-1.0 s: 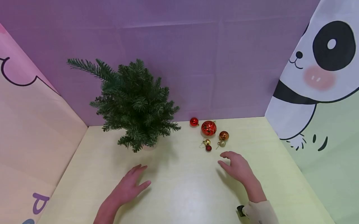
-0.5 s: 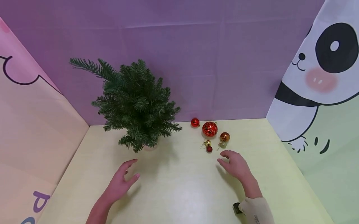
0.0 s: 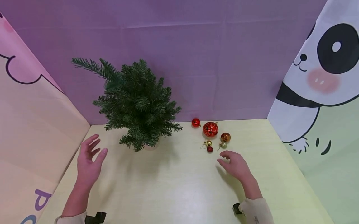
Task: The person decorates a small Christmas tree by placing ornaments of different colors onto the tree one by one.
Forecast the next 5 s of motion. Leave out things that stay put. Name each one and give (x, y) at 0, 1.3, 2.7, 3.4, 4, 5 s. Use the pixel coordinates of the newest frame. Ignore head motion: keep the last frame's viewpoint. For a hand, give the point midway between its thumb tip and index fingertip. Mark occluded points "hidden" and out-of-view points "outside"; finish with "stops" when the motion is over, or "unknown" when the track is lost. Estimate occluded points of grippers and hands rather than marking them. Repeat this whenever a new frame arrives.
left hand: (100, 141) (89, 101) (102, 88) (109, 89) stops
right hand: (213, 156) (216, 158) (212, 148) (210, 149) (207, 149) (206, 147)

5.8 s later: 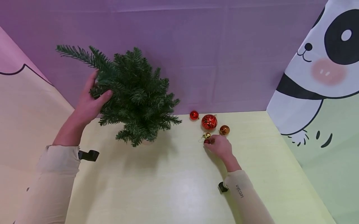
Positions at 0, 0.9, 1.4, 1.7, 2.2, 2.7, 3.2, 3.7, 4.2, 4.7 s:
small dark red ball ornament: (207, 142) (205, 142) (206, 142) (206, 143) (204, 143) (201, 140) (199, 142) (196, 142) (193, 143) (191, 145)
right hand: (200, 142) (199, 142) (200, 142) (200, 143) (199, 143) (195, 141) (193, 143) (190, 144) (188, 144) (185, 146)

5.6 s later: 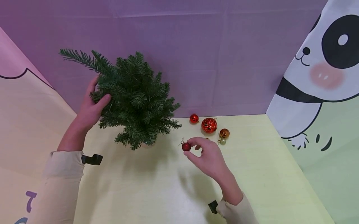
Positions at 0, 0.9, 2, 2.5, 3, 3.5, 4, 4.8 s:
small dark red ball ornament: (186, 147) (183, 141) (175, 141) (170, 142) (163, 141) (159, 137) (157, 131) (145, 124)
right hand: (181, 148) (177, 143) (169, 142) (165, 143) (158, 143) (155, 139) (152, 133) (141, 126)

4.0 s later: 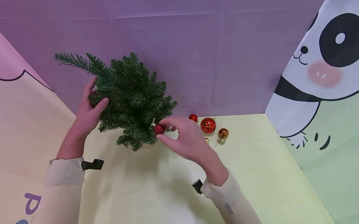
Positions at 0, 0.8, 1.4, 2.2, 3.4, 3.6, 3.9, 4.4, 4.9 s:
small dark red ball ornament: (159, 129) (147, 124) (139, 122) (131, 120) (127, 124) (125, 126) (125, 128) (126, 128) (134, 128)
left hand: (99, 88) (99, 88) (97, 90) (87, 105) (115, 127) (116, 128) (115, 128) (116, 127) (113, 123)
right hand: (155, 132) (143, 126) (134, 124) (128, 121) (123, 126) (122, 128) (122, 130) (123, 130) (131, 130)

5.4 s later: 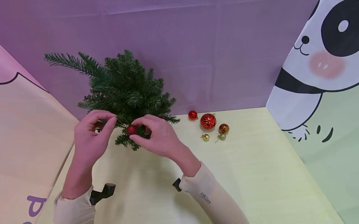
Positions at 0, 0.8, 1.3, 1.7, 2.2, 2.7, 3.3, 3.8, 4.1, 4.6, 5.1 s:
small dark red ball ornament: (132, 131) (120, 136) (120, 138) (120, 140) (123, 137) (120, 132) (118, 130) (118, 129) (118, 129) (117, 130) (119, 133)
right hand: (128, 132) (118, 126) (119, 128) (118, 127) (121, 123) (122, 118) (124, 115) (124, 114) (124, 113) (125, 117) (126, 121)

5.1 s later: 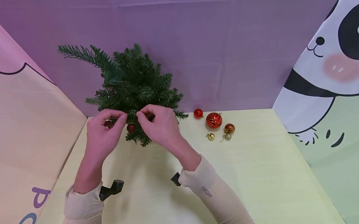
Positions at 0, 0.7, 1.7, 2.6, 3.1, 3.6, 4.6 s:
left hand: (123, 116) (112, 112) (96, 92) (102, 85) (100, 87) (99, 87) (104, 90)
right hand: (135, 116) (148, 118) (172, 117) (197, 129) (207, 130) (215, 131) (215, 129)

